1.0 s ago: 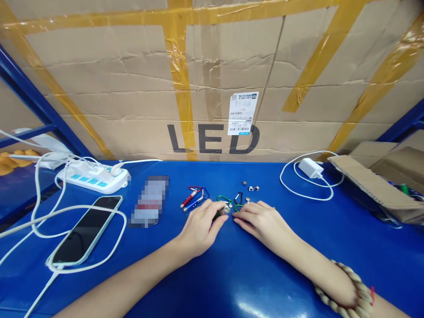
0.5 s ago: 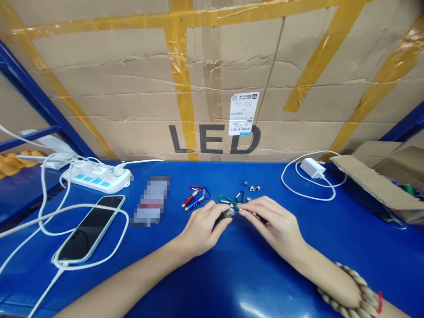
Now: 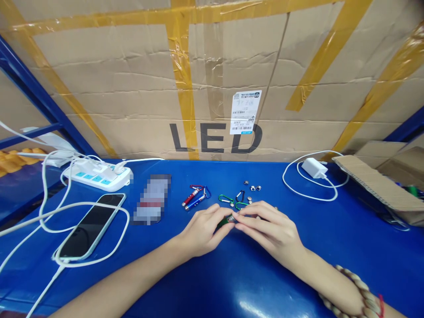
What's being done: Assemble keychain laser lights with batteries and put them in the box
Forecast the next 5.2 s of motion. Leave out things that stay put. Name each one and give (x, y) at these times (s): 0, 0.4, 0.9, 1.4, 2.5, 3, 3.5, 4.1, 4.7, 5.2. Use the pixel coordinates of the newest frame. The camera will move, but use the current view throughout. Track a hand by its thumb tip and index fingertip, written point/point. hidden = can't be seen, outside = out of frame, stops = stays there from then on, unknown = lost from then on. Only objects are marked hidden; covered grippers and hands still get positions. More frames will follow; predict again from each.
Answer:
green laser light body: (224, 221) (222, 215) (226, 221) (228, 222) (229, 222) (231, 223) (231, 224) (224, 221) (231, 226) (234, 233)
silver end cap: (253, 188) (253, 188) (253, 188) (253, 188) (253, 201) (250, 203) (244, 205) (244, 209) (239, 225) (240, 234)
left hand: (232, 221)/(234, 219) (228, 216)/(232, 212) (233, 221)/(236, 221) (234, 223)/(237, 222) (235, 223)/(238, 221) (237, 224)/(239, 223) (237, 225)/(237, 223) (227, 220)/(232, 220) (235, 223)/(236, 228) (237, 230)/(237, 236)
right hand: (241, 225)/(233, 220) (241, 221)/(227, 210) (248, 200)/(242, 188) (263, 194)/(251, 187) (257, 199)/(256, 202) (250, 202)/(247, 204) (243, 208)/(242, 208) (244, 212)/(241, 208) (239, 229)/(242, 225) (238, 247)/(247, 235)

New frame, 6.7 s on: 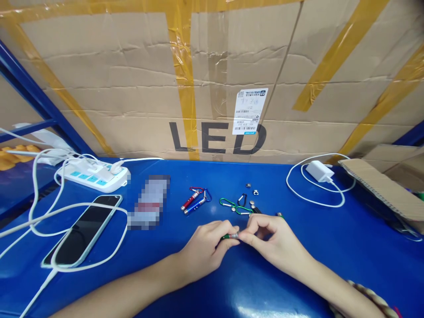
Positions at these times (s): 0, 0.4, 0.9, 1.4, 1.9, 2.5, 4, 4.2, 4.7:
green laser light body: (229, 236) (232, 234) (231, 235) (232, 238) (234, 239) (236, 243) hidden (227, 237) (225, 238)
silver end cap: (238, 236) (240, 234) (242, 235) (241, 239) (241, 239) (246, 244) (242, 242) (239, 238) (238, 239)
left hand: (235, 236)/(235, 246) (236, 235)/(247, 235) (235, 234)/(242, 240) (235, 239)/(240, 247) (238, 237)/(242, 238) (243, 244)/(246, 243) unknown
right hand: (234, 234)/(249, 244) (235, 231)/(251, 242) (245, 237)/(244, 242) (242, 240)/(242, 248) (233, 240)/(252, 249) (238, 248)/(256, 248) (235, 244)/(245, 247) (233, 239)/(243, 243) (233, 238)/(247, 241)

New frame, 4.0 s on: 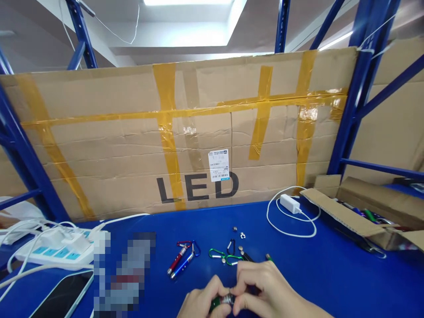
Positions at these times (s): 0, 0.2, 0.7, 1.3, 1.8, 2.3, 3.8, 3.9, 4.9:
silver end cap: (233, 299) (230, 296) (227, 295) (228, 290) (229, 291) (232, 296) (232, 296) (231, 294) (233, 299)
right hand: (226, 303)/(237, 307) (224, 299)/(235, 303) (221, 294)/(238, 298) (224, 287)/(241, 299) (238, 292)/(227, 290) (234, 298)/(234, 300) (228, 311)/(242, 312) (226, 307)/(242, 310) (231, 299)/(238, 305)

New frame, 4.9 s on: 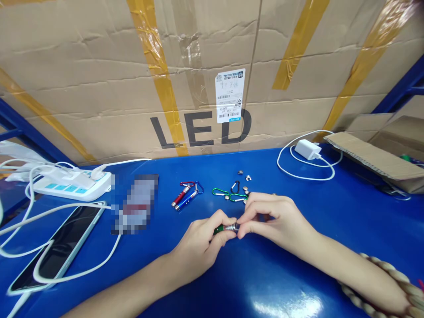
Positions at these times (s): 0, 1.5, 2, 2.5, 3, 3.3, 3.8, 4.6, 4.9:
green laser light body: (224, 228) (228, 230) (222, 224) (219, 229) (224, 233) (225, 233) (224, 227) (220, 219) (217, 221)
silver end cap: (237, 227) (239, 230) (235, 221) (234, 227) (239, 235) (239, 234) (236, 226) (242, 204) (254, 183)
left hand: (229, 228)/(231, 237) (232, 232)/(238, 236) (231, 224)/(237, 229) (234, 228)/(240, 241) (235, 236)/(236, 243) (234, 235)/(234, 244) (229, 228)/(230, 237) (226, 220)/(234, 214) (225, 218)/(232, 213)
right hand: (235, 228)/(240, 231) (234, 237)/(247, 229) (233, 223)/(239, 223) (244, 223)/(238, 229) (242, 226)/(246, 237) (242, 226)/(242, 237) (238, 221)/(239, 230) (243, 199)/(249, 206) (255, 183)/(260, 185)

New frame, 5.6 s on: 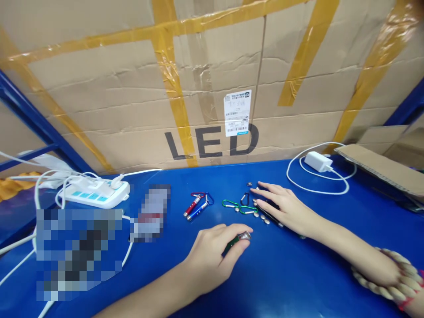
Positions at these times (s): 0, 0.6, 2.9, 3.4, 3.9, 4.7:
green laser light body: (236, 241) (238, 245) (243, 245) (240, 249) (239, 234) (249, 247)
silver end cap: hidden hidden hidden hidden (243, 234) (253, 248)
left hand: (242, 238)/(254, 234) (247, 243)/(255, 234) (253, 252)/(241, 237) (250, 254)/(233, 249) (240, 235)/(244, 233) (249, 250)/(256, 251)
right hand: (256, 202)/(250, 190) (260, 193)/(259, 194) unknown

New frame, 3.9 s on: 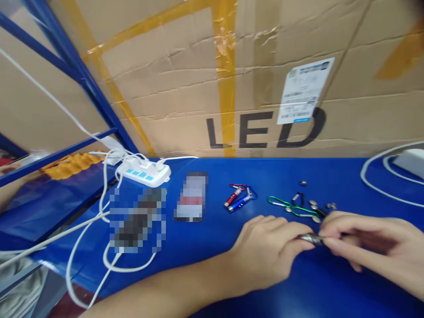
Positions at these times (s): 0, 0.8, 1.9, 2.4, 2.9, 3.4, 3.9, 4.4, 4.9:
green laser light body: (305, 238) (325, 258) (301, 242) (302, 247) (306, 245) (298, 240) (306, 251) (308, 254) (305, 249)
silver end cap: (317, 240) (339, 261) (334, 247) (333, 253) (328, 248) (332, 245) (336, 256) (341, 263) (335, 255)
left hand: (310, 239)/(311, 238) (330, 262)/(334, 265) (317, 242)/(341, 257) (319, 251)/(322, 262) (317, 249)/(338, 250) (313, 244)/(322, 245) (324, 257)/(313, 262) (327, 260)/(318, 264) (323, 255)/(316, 263)
right hand: (317, 241)/(319, 245) (327, 258)/(347, 265) (355, 246)/(341, 252) (344, 255)/(339, 265) (327, 245)/(345, 270) (344, 248)/(334, 253) (347, 256)/(339, 267) (350, 264)/(344, 277) (343, 254)/(340, 269)

